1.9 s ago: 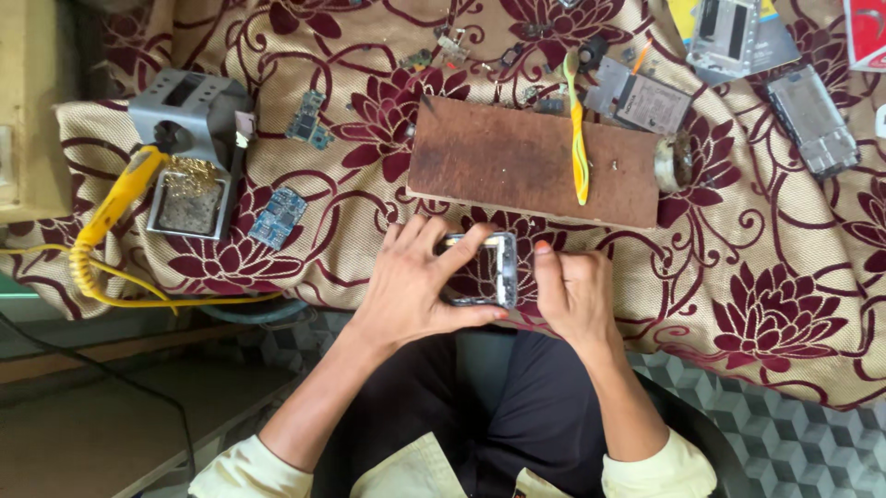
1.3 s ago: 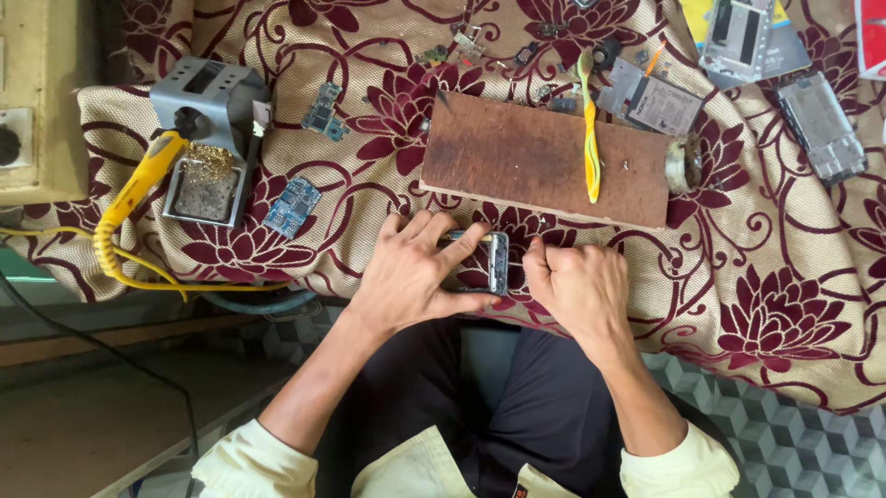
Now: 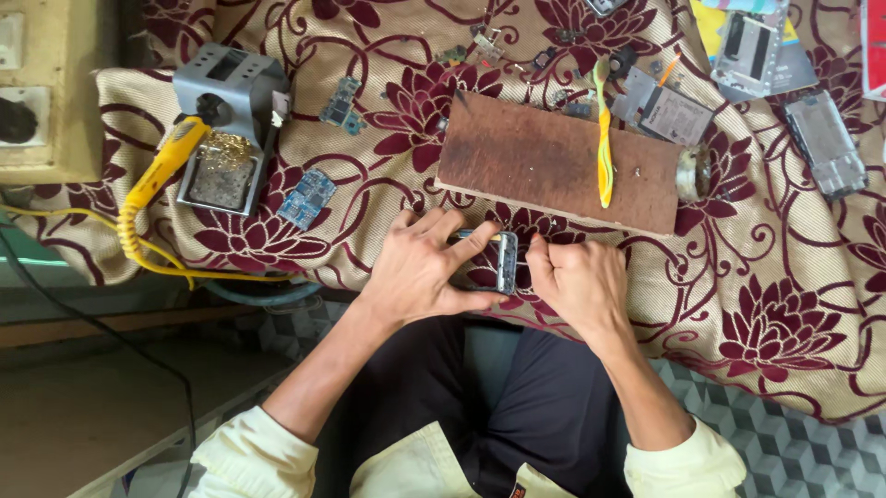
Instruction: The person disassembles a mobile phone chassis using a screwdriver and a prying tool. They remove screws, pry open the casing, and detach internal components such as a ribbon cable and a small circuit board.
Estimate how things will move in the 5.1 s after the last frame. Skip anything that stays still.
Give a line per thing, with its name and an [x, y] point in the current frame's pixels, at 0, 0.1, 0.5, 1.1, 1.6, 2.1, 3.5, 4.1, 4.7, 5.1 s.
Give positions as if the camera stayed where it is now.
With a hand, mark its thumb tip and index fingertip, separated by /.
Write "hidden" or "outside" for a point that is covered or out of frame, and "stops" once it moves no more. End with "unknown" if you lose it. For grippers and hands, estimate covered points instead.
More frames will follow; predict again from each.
dark phone chassis frame: [485, 263] [485, 262] [500, 249] [504, 246] [501, 241] [501, 237] [506, 246] stops
green-handled screwdriver: hidden hidden hidden [588, 305] [571, 301] [580, 285] [573, 275] [559, 282] [546, 289] [542, 268]
left hand: [495, 305]/[490, 226] [496, 304]/[490, 225] [517, 294]/[492, 199] [524, 289]/[482, 196] [513, 274]/[478, 200] [513, 271]/[478, 200] [524, 273]/[470, 217] [531, 278]/[472, 217] [525, 283]/[475, 218] [504, 293]/[485, 214]
right hand: [537, 237]/[550, 268] [536, 239]/[550, 269] [557, 223]/[553, 265] [575, 301]/[574, 277] [562, 293]/[560, 270] [564, 285]/[561, 268] [562, 279]/[553, 260] [546, 295]/[546, 275] [542, 280]/[550, 281] [554, 282]/[558, 270]

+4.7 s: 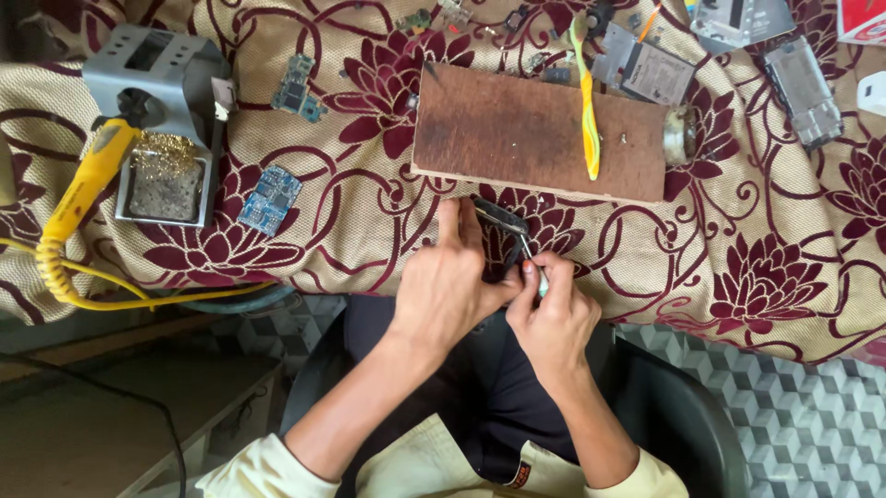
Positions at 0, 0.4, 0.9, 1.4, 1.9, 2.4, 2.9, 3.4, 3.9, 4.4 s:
green-handled screwdriver: [536, 271] [530, 250] [530, 274] [539, 270] [548, 266] [562, 285] [526, 292] [541, 294] [586, 316] [575, 315]
left hand: [515, 268]/[456, 204] [495, 282]/[468, 199] [500, 280]/[460, 194] [498, 289]/[466, 209] [501, 279]/[461, 194] [500, 303]/[479, 210] [522, 289]/[495, 205] [521, 295]/[502, 201] [523, 294]/[499, 207] [519, 296]/[497, 208]
right hand: [531, 262]/[540, 263] [544, 265]/[547, 251] [522, 261]/[533, 265] [525, 272]/[528, 273] [536, 246]/[548, 244] [557, 294]/[556, 266] [545, 273]/[517, 302] [546, 304]/[532, 315] [581, 315]/[588, 306] [573, 315]/[577, 305]

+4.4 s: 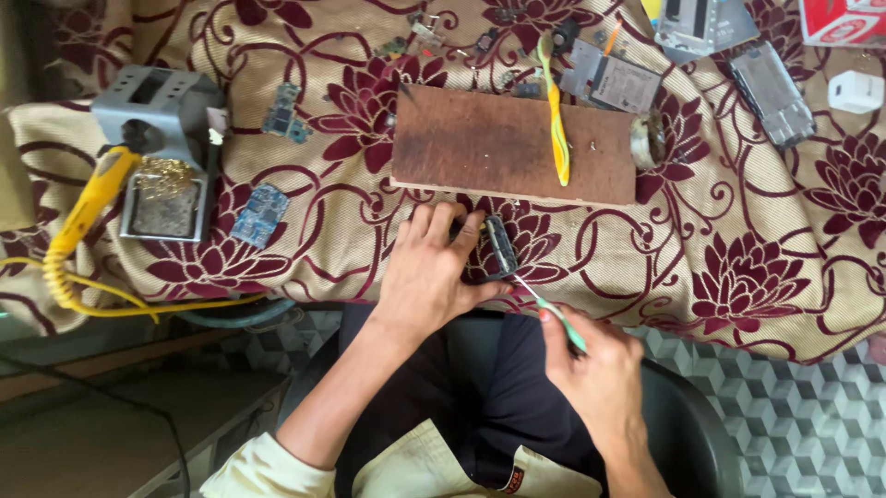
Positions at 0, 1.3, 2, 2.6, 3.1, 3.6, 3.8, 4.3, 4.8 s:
green-handled screwdriver: [554, 313] [540, 290] [558, 269] [528, 315] [532, 316] [527, 301] [519, 297] [523, 295] [546, 294]
left hand: [501, 296]/[476, 214] [503, 292]/[475, 209] [505, 302]/[476, 213] [502, 304]/[472, 212] [505, 304]/[473, 209] [499, 303]/[471, 212] [503, 299]/[468, 210] [508, 283]/[491, 205] [504, 276]/[504, 233]
right hand: [551, 313]/[556, 303] [551, 308]/[555, 314] [565, 278]/[562, 269] [539, 304]/[541, 331] [535, 322]/[541, 338] [533, 313]/[535, 323] [517, 295]/[522, 303] [532, 302]/[529, 315] [539, 298]/[541, 289]

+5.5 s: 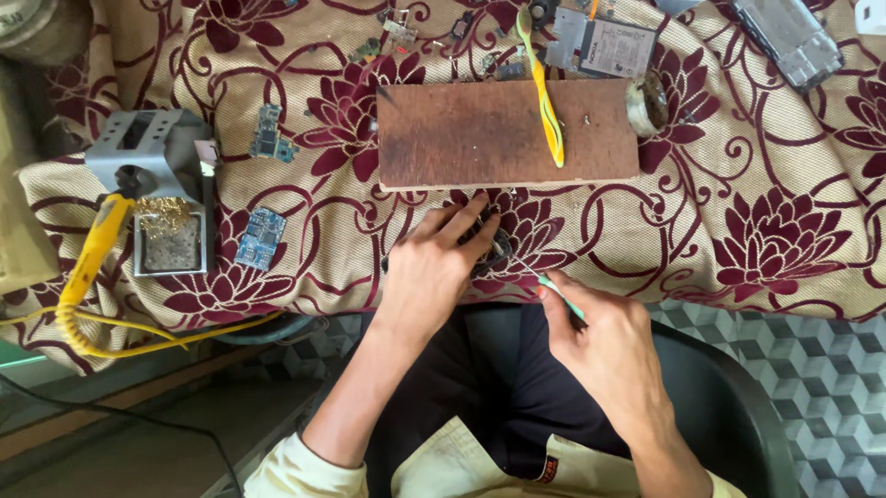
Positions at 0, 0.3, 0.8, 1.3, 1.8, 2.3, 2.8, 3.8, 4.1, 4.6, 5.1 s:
dark phone chassis frame: [487, 246] [485, 245] [485, 242] [483, 246] [487, 230] [474, 231] [479, 210] [480, 179] stops
green-handled screwdriver: [556, 292] [539, 277] [515, 279] [509, 289] [508, 286] [579, 305] [553, 197] [562, 201] [563, 221] [557, 219] [577, 206]
left hand: [468, 254]/[490, 220] [468, 248]/[489, 217] [470, 246]/[480, 204] [469, 259]/[474, 208] [503, 253]/[484, 200] [495, 233]/[471, 182] [465, 185]/[469, 150] [483, 223]/[458, 150] [499, 222]/[454, 149] [495, 223]/[458, 146] [493, 222]/[466, 134]
right hand: [541, 292]/[549, 271] [541, 290]/[543, 273] [515, 290]/[511, 307] [497, 284]/[500, 282] [500, 295]/[496, 295] [548, 295]/[553, 311] [529, 200]/[525, 207] [558, 211]/[563, 190] [556, 224]/[554, 200] [555, 219]/[551, 197] [560, 208]/[555, 186]

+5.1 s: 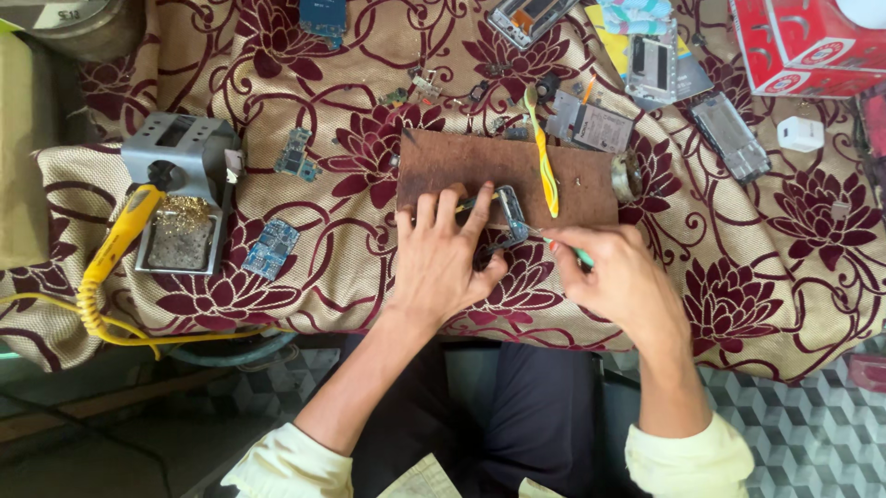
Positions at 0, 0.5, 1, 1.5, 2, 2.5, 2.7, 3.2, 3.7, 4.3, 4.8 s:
dark phone chassis frame: [493, 224] [492, 218] [495, 222] [495, 227] [494, 226] [494, 228] [493, 231] [492, 237] [494, 239] [486, 239] [469, 261]
green-handled screwdriver: [570, 250] [550, 257] [552, 273] [549, 267] [542, 264] [536, 260] [534, 259] [534, 269] [552, 261] [541, 273] [546, 271]
left hand: [500, 259]/[483, 183] [505, 253]/[475, 183] [514, 257]/[477, 185] [502, 261]/[481, 197] [501, 261]/[485, 196] [497, 264]/[488, 200] [497, 265]/[489, 199] [496, 278]/[487, 205] [492, 284]/[490, 210] [492, 278]/[476, 200] [480, 253]/[453, 214]
right hand: [557, 251]/[552, 233] [540, 253]/[530, 231] [546, 262]/[539, 237] [539, 256]/[532, 237] [539, 261]/[532, 240] [532, 260]/[532, 254] [533, 262]/[532, 251] [532, 267]/[533, 254] [546, 262]/[550, 243] [527, 270]/[532, 247] [536, 270]/[540, 248]

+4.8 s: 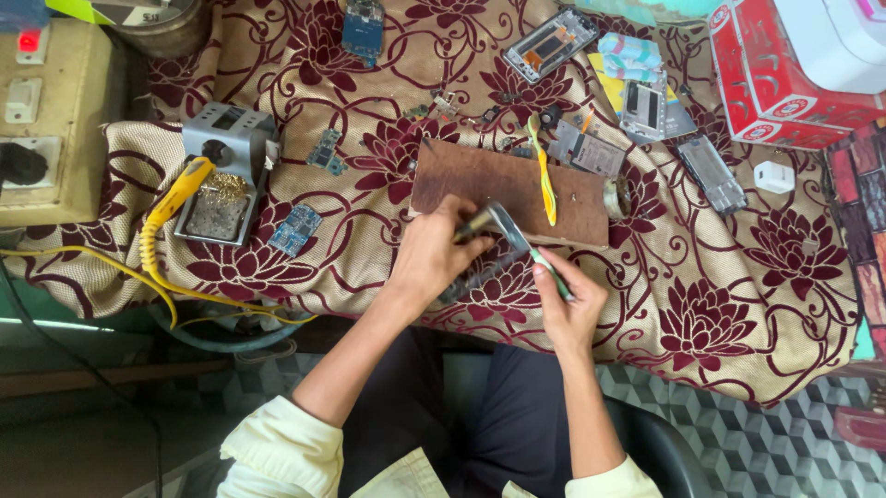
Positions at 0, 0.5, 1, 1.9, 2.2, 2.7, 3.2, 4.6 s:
green-handled screwdriver: [548, 270] [526, 263] [509, 256] [495, 243] [495, 246] [496, 244] [487, 235] [478, 255]
left hand: [489, 243]/[468, 209] [465, 235]/[468, 189] [465, 233]/[472, 189] [464, 221]/[461, 212] [456, 219]/[457, 210] [459, 216]/[460, 213] [464, 220]/[452, 210] [469, 220]/[465, 212]
right hand: [539, 268]/[544, 248] [521, 262]/[519, 241] [510, 259]/[506, 239] [506, 245]/[528, 242] [499, 250]/[521, 257] [494, 253]/[509, 259] [485, 246]/[495, 241] [485, 288]/[478, 228]

